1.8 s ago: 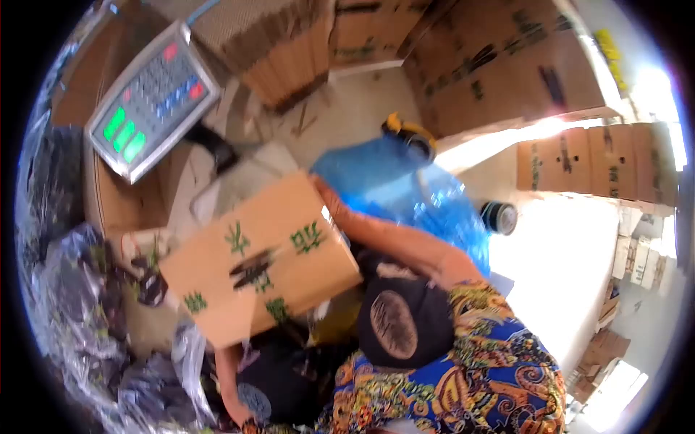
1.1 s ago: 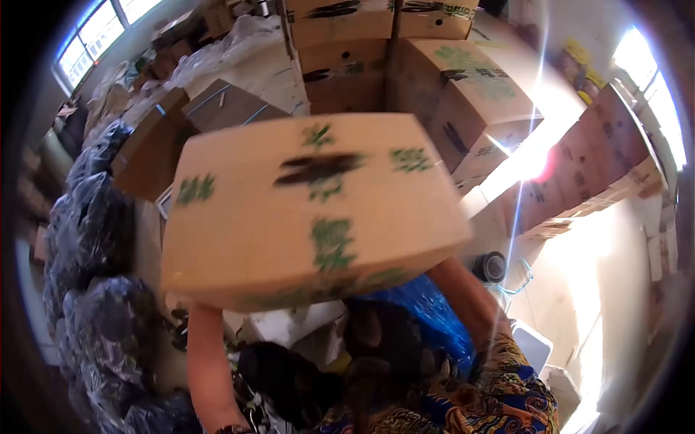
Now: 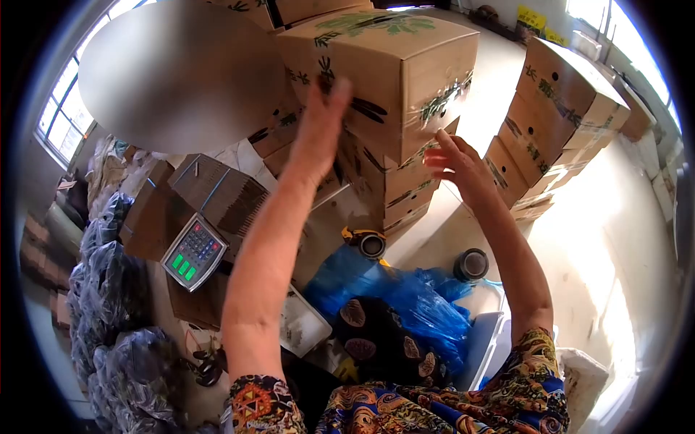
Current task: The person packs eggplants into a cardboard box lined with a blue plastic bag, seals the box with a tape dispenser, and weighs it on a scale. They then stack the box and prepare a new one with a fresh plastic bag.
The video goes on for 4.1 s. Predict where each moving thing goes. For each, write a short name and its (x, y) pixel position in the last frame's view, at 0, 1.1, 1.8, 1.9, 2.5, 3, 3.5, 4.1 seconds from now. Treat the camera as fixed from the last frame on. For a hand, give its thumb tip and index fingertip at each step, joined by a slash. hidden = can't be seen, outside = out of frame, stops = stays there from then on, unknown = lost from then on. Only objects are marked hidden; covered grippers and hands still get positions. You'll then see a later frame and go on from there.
sealed cardboard box with green-printed tape: (386, 81) (400, 132) hidden hidden hidden hidden hidden hidden
blue plastic bag: (347, 280) (347, 280) (343, 299) (345, 298) (420, 318) (442, 336) (430, 334) (456, 333)
crumpled bundle of blue plastic bags: (434, 315) (434, 315) (434, 315) (434, 315) (471, 312) (474, 328) (467, 326) (455, 323)
left hand: (356, 85)/(322, 76) (342, 128)/(333, 111) (361, 272)/(352, 254) (375, 270)/(372, 251) (363, 274)/(362, 272) (363, 317)/(361, 313) (340, 310)/(339, 306) (226, 290)/(224, 283)
right hand: (443, 133)/(435, 141) (458, 120)/(463, 118) (384, 311)/(378, 306) (383, 310)/(378, 305) (440, 339)/(436, 335) (452, 362)/(451, 359) (458, 336)/(459, 327) (437, 341)/(436, 336)

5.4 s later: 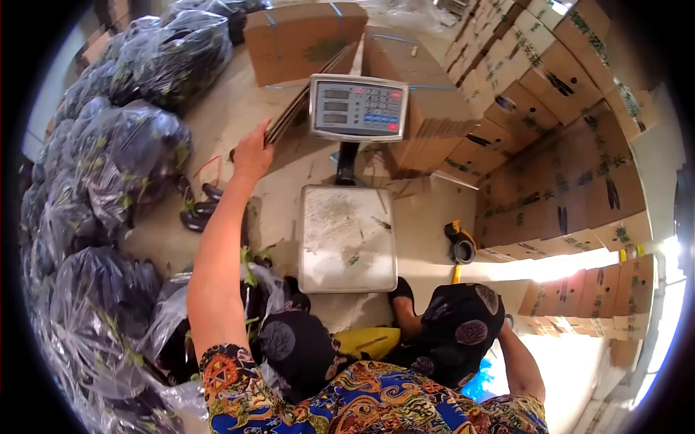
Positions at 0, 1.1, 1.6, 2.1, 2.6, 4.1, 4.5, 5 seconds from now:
empty folding cardboard box: (304, 95) (279, 382) (372, 269) (380, 264) (367, 257) (382, 257) (385, 260) (377, 250)
right hand: (469, 312)/(468, 301) (525, 216)/(629, 138) (431, 302)/(446, 291) (433, 268)/(426, 260) (428, 212)/(439, 184) (397, 278)/(403, 231) (392, 276)/(395, 234) (461, 205)/(465, 199)

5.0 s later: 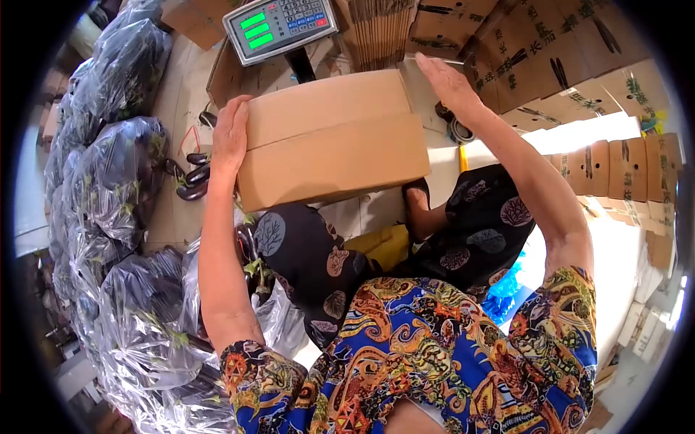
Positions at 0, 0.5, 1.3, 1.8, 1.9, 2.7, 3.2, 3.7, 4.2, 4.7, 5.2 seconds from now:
empty folding cardboard box: (329, 139) (330, 138) (312, 165) (313, 185) (313, 185) (329, 148) (343, 150) stops
yellow tape dispenser: (456, 125) (456, 125) (456, 125) (466, 140) (463, 136) (398, 51) (371, 95) (365, 97) (344, 96) (303, 113) (282, 125)
yellow utility knife: (463, 158) (463, 158) (463, 158) (482, 183) (476, 182) hidden hidden hidden hidden hidden hidden
left hand: (244, 106)/(249, 100) (234, 103)/(251, 97) (220, 108)/(228, 107) (211, 114)/(219, 113) (213, 112)/(221, 112) (234, 112)/(239, 105) (246, 123)/(251, 108) (274, 129)/(278, 133) (240, 128)/(241, 132) (167, 181)/(167, 179) (206, 178)/(207, 180)
right hand: (411, 65)/(424, 62) (371, 88)/(393, 59) (487, 135)/(494, 118) (473, 147)/(482, 136) (469, 143)/(479, 133) (382, 94)/(380, 44) (367, 148)/(362, 112) (362, 155)/(355, 121) (335, 149)/(340, 85) (318, 157)/(310, 92) (296, 154)/(292, 101)

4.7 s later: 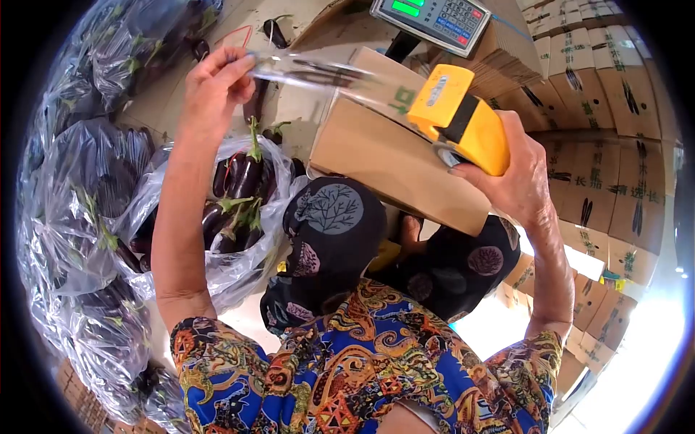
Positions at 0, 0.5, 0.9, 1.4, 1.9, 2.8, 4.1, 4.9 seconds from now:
empty folding cardboard box: (396, 146) (396, 146) (396, 146) (404, 152) (402, 150) (417, 157) (417, 147) (421, 155)
yellow tape dispenser: (456, 122) (425, 111) (421, 114) (418, 111) (429, 110) (437, 113) (477, 197) (473, 200)
left hand: (249, 58)/(249, 57) (271, 86)/(269, 89) (324, 107)/(324, 111) (326, 123)/(327, 119) (354, 65)/(358, 67) (383, 79)/(395, 58) (382, 61)/(373, 45) (392, 67)/(381, 48)
right hand: (455, 168)/(486, 121) (439, 151)/(466, 111) (437, 153)/(463, 113) (433, 147)/(456, 109) (442, 147)/(464, 109) (451, 147)/(454, 118) (470, 216)/(487, 200) (481, 215)/(485, 200)

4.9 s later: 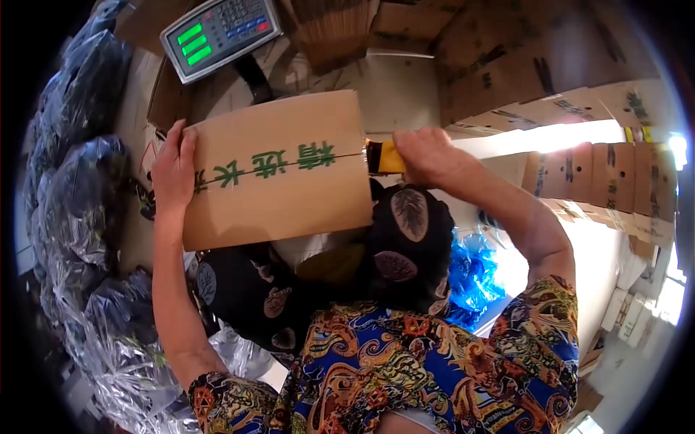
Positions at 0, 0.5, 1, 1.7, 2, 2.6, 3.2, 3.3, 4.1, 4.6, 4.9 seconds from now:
empty folding cardboard box: (277, 170) (277, 171) (289, 170) (290, 170) (257, 182) (276, 190) (291, 172) (290, 179) (299, 197) (261, 179) (261, 179)
yellow tape dispenser: (389, 157) (380, 150) (408, 160) (417, 147) stops
left hand: (188, 133)/(182, 120) (191, 135)/(187, 123) (187, 132)/(183, 124) (174, 131)/(172, 128) (138, 159)/(145, 153) (171, 146)/(179, 134) (227, 159)/(226, 144) (214, 172)/(222, 153) (236, 187)/(251, 185) (183, 212)/(183, 202) (183, 195)/(187, 189)
right hand: (410, 167)/(405, 146) (405, 170)/(399, 156) (401, 166)/(412, 149) (343, 142)/(347, 119) (331, 133)/(320, 142) (281, 240)/(271, 233) (324, 102)/(333, 108) (342, 97)/(348, 109) (320, 140)/(333, 108) (469, 161)/(473, 156) (453, 254)/(465, 244)

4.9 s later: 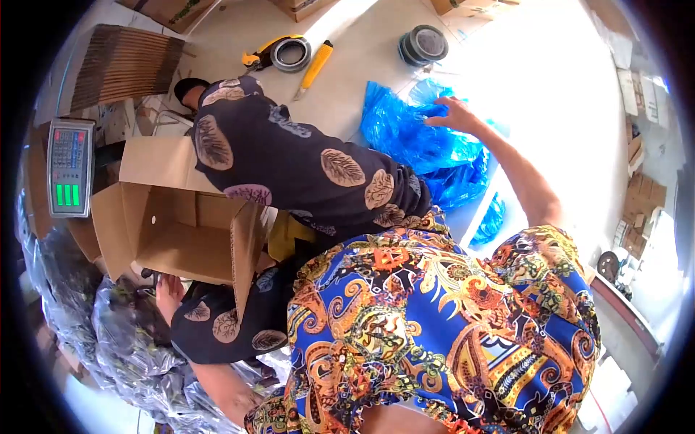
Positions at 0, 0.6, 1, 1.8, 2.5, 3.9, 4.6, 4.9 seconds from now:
blue plastic bag: (404, 125) (394, 127) (389, 126) (213, 203) (140, 251) (166, 313) (160, 295) (161, 287)
left hand: (160, 275)/(160, 266) (107, 270)/(102, 246) (359, 152)/(328, 101) (169, 246)/(164, 239) (103, 281)/(108, 247) (115, 316)/(114, 305) (128, 304)/(131, 291) (127, 297)/(132, 281)
right hand: (427, 121)/(435, 101) (393, 115)/(390, 113) (380, 161)/(348, 131) (189, 182)/(215, 172) (129, 211)/(126, 206) (136, 300)/(141, 292) (138, 275)/(130, 276) (143, 266)/(132, 273)

